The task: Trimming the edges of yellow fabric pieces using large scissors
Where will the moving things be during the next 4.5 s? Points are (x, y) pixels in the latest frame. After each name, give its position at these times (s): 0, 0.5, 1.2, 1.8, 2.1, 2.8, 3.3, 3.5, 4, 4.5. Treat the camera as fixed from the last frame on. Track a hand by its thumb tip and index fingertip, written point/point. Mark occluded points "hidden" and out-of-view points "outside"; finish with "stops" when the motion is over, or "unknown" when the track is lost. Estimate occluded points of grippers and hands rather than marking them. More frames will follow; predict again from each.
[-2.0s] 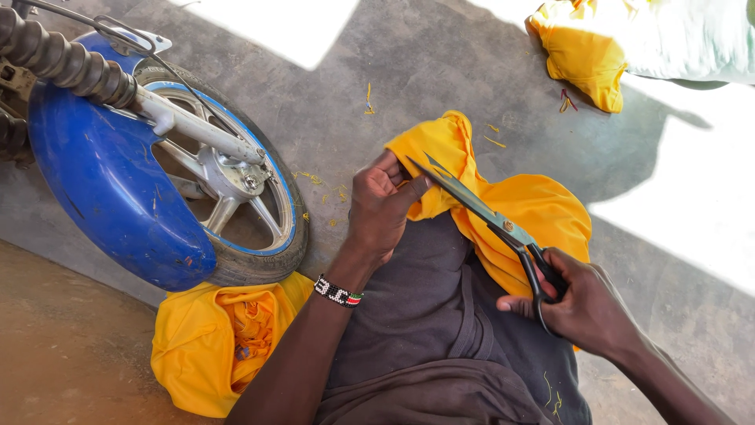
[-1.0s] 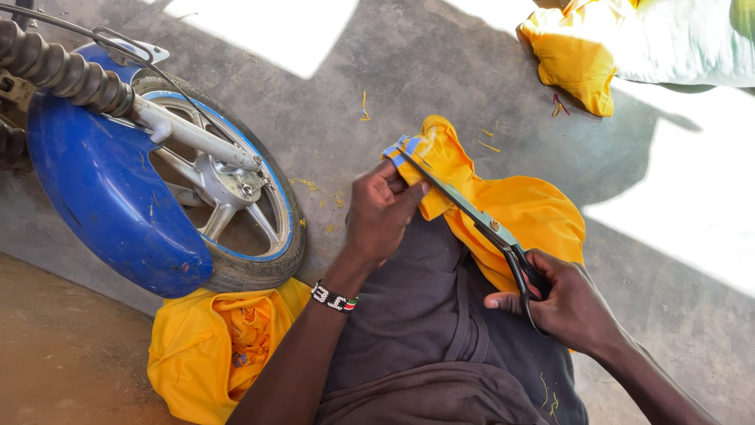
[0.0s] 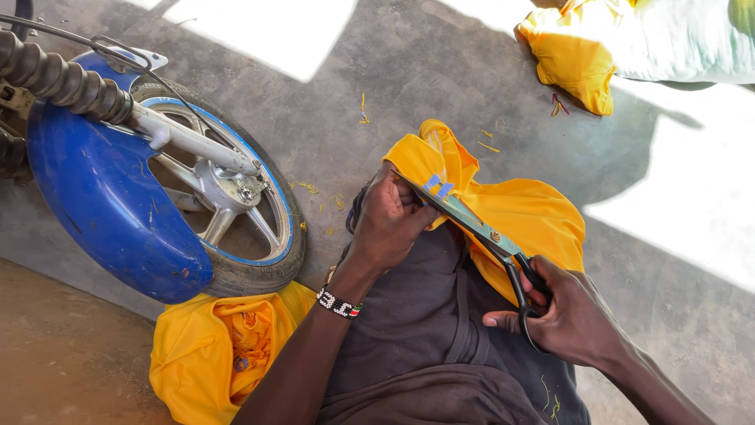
large black-handled scissors: (493, 238) (491, 237) (499, 232) (503, 239) (505, 236) (516, 239) (509, 238) (509, 240) (499, 226) (503, 233)
left hand: (438, 213)/(426, 177) (434, 209)/(424, 173) (439, 206)/(430, 181) (459, 228)/(440, 189) (464, 230)/(445, 188) (461, 217)/(443, 182) (459, 216)/(442, 170) (457, 215)/(439, 171) (449, 212)/(437, 177) (441, 201)/(433, 169)
right hand: (485, 325)/(530, 300) (489, 312)/(530, 307) (501, 304)/(542, 299) (504, 321)/(548, 306) (508, 315)/(554, 307) (514, 322)/(559, 306) (513, 317)/(553, 310) (510, 324)/(553, 313) (502, 308)/(545, 293) (504, 317)/(549, 298)

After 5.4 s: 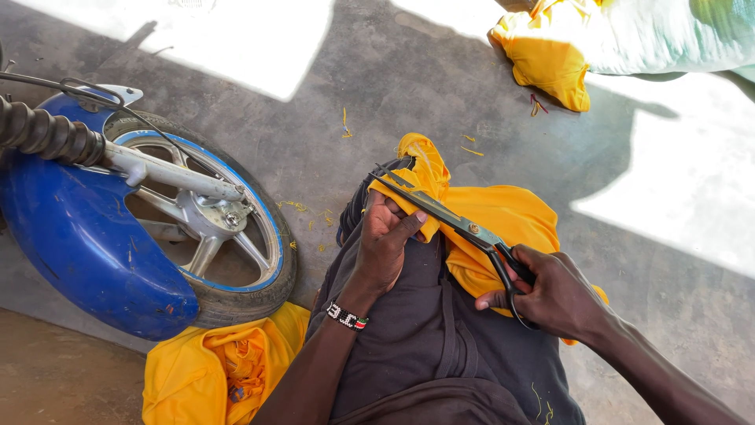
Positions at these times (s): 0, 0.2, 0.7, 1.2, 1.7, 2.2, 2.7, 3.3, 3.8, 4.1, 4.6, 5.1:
large black-handled scissors: (473, 231) (473, 231) (503, 218) (538, 235) (549, 223) (497, 202) (498, 202) (500, 207) (496, 208) (505, 212) (500, 208) (499, 208)
yellow polo shirt: (479, 215) (479, 214) (475, 235) (485, 237) (467, 260) (467, 260) (467, 260) (442, 245) stops
small blue and yellow fabric scrap: hidden hidden (432, 267) (432, 267) (432, 267) (432, 267) (432, 267) (432, 267) (415, 190) (365, 166) (261, 160) (261, 160)
left hand: (423, 216)/(406, 187) (421, 216)/(405, 188) (371, 199)/(358, 180) (390, 217)/(395, 207) (377, 243)/(370, 253) (339, 193)/(340, 187) (254, 145)/(238, 144) (331, 192)/(336, 194) (403, 196)/(399, 175) (371, 169)/(376, 172) (430, 198)/(448, 190) (444, 185)/(441, 172)
right hand: (482, 310)/(517, 286) (483, 303)/(517, 285) (507, 293)/(543, 275) (546, 304)/(556, 299) (539, 303)/(560, 292) (483, 260)/(516, 262) (487, 256)/(518, 263) (494, 266)/(518, 267) (488, 270)/(512, 273) (494, 271)/(517, 276) (494, 268)/(519, 270) (496, 266)/(517, 268)

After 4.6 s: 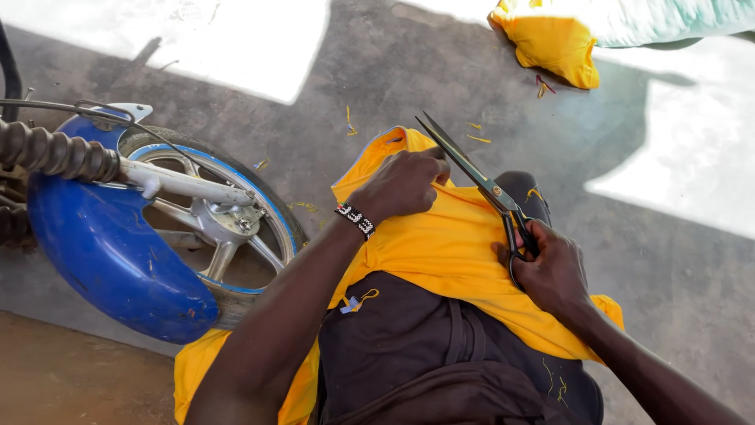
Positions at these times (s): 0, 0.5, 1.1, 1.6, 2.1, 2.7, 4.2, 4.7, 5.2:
large black-handled scissors: (497, 195) (495, 195) (496, 193) (494, 197) (529, 200) (535, 203) (500, 191) (456, 159) (537, 214)
yellow polo shirt: (439, 242) (438, 238) (438, 239) (436, 241) (447, 242) (449, 242) (451, 241) (427, 242) (447, 259)
left hand: (426, 190)/(444, 180) (439, 175)/(435, 164) (420, 159)/(415, 167) (405, 166)/(407, 171) (420, 181)/(425, 158) (414, 166)/(415, 168) (419, 171)/(423, 171) (351, 171)/(344, 178) (377, 216)/(376, 188)
right hand: (495, 256)/(520, 256) (496, 254)/(518, 254) (494, 254)/(514, 253) (505, 256)/(530, 249) (556, 258)/(589, 256) (555, 261)/(598, 257) (530, 242)/(561, 227) (464, 215)/(481, 210) (544, 278)/(553, 277)

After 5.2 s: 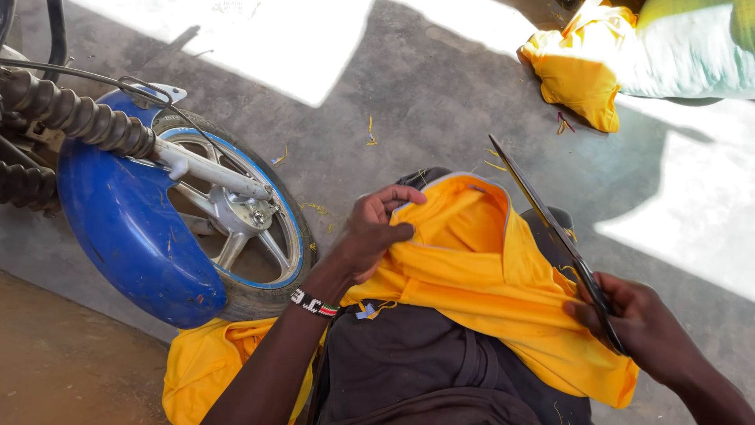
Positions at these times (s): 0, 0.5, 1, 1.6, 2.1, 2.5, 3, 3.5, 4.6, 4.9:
large black-handled scissors: (569, 246) (467, 176) (477, 194) (523, 237) (510, 229) (507, 221) (446, 177) (448, 191) (466, 168) (466, 173)
yellow polo shirt: (472, 277) (463, 290) (459, 279) (467, 283) (464, 281) (462, 279) (453, 285) (459, 290) (467, 271) (467, 272)
left hand: (409, 225)/(411, 197) (433, 223)/(428, 211) (420, 208)/(424, 213) (422, 206)/(420, 212) (411, 203)/(410, 205) (349, 180)/(342, 176) (414, 227)/(413, 201) (408, 217)/(412, 196) (427, 201)/(431, 181) (422, 195)/(425, 183)
right hand: (568, 311)/(577, 311) (457, 245)/(480, 244) (489, 254)/(512, 250) (575, 298)/(597, 290) (570, 291)/(584, 276) (533, 283)/(569, 278) (446, 247)/(475, 250) (435, 253)/(457, 255) (467, 197)/(466, 203) (460, 198)/(469, 207)

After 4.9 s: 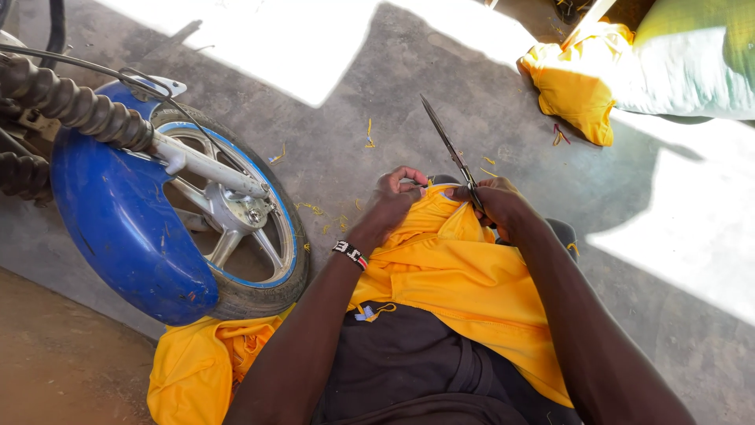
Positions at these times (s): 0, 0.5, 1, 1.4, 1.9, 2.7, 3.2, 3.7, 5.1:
large black-handled scissors: (464, 171) (477, 175) (476, 179) (480, 185) (472, 188) (514, 205) (548, 245) (529, 235) (520, 194)
yellow polo shirt: (462, 269) (460, 269) (458, 272) (460, 279) (459, 281) (480, 286) (483, 281) (481, 282) (483, 243)
left hand: (419, 192)/(423, 180) (431, 197)/(429, 185) (436, 198)/(442, 201) (445, 202)/(447, 207) (457, 224)/(464, 212) (448, 202)/(448, 208) (439, 190)/(438, 193) (434, 187)/(432, 191) (391, 220)/(390, 211)
right hand: (457, 196)/(467, 205) (454, 196)/(470, 216) (463, 199)/(475, 220) (475, 233)/(483, 241) (479, 243)/(486, 242) (524, 268)/(551, 263) (562, 314)/(610, 309) (547, 296)/(591, 277) (502, 254)/(521, 248)

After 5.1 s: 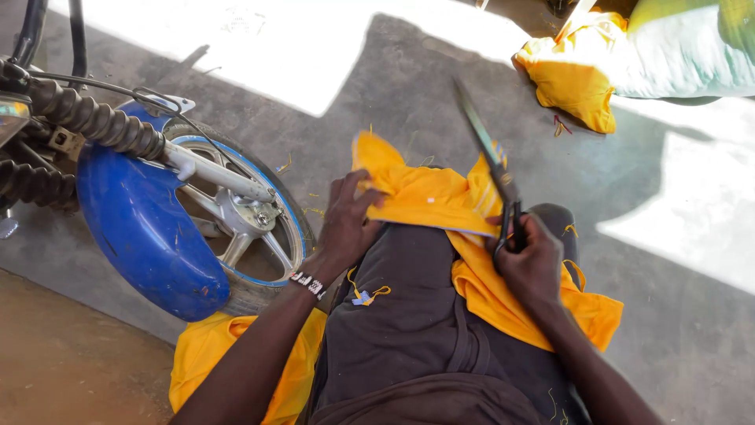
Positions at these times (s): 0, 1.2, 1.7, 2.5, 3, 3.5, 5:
large black-handled scissors: (501, 179) (535, 235) (519, 231) (515, 225) (513, 221) (517, 223) (485, 203)
yellow polo shirt: (472, 230) (485, 256) (485, 253) (474, 242) (473, 240) (473, 240) (459, 230)
left hand: (379, 211)/(377, 201) (411, 199)/(412, 200) (405, 197)/(408, 197) (371, 180)/(380, 179) (369, 186)/(371, 159) (370, 176)/(374, 159) (347, 175)/(351, 174)
right hand: (489, 239)/(506, 231) (550, 298)/(597, 284) (566, 281)/(583, 262) (520, 282)/(561, 280) (515, 280)/(558, 279) (517, 280)/(562, 280) (505, 266)/(547, 257)

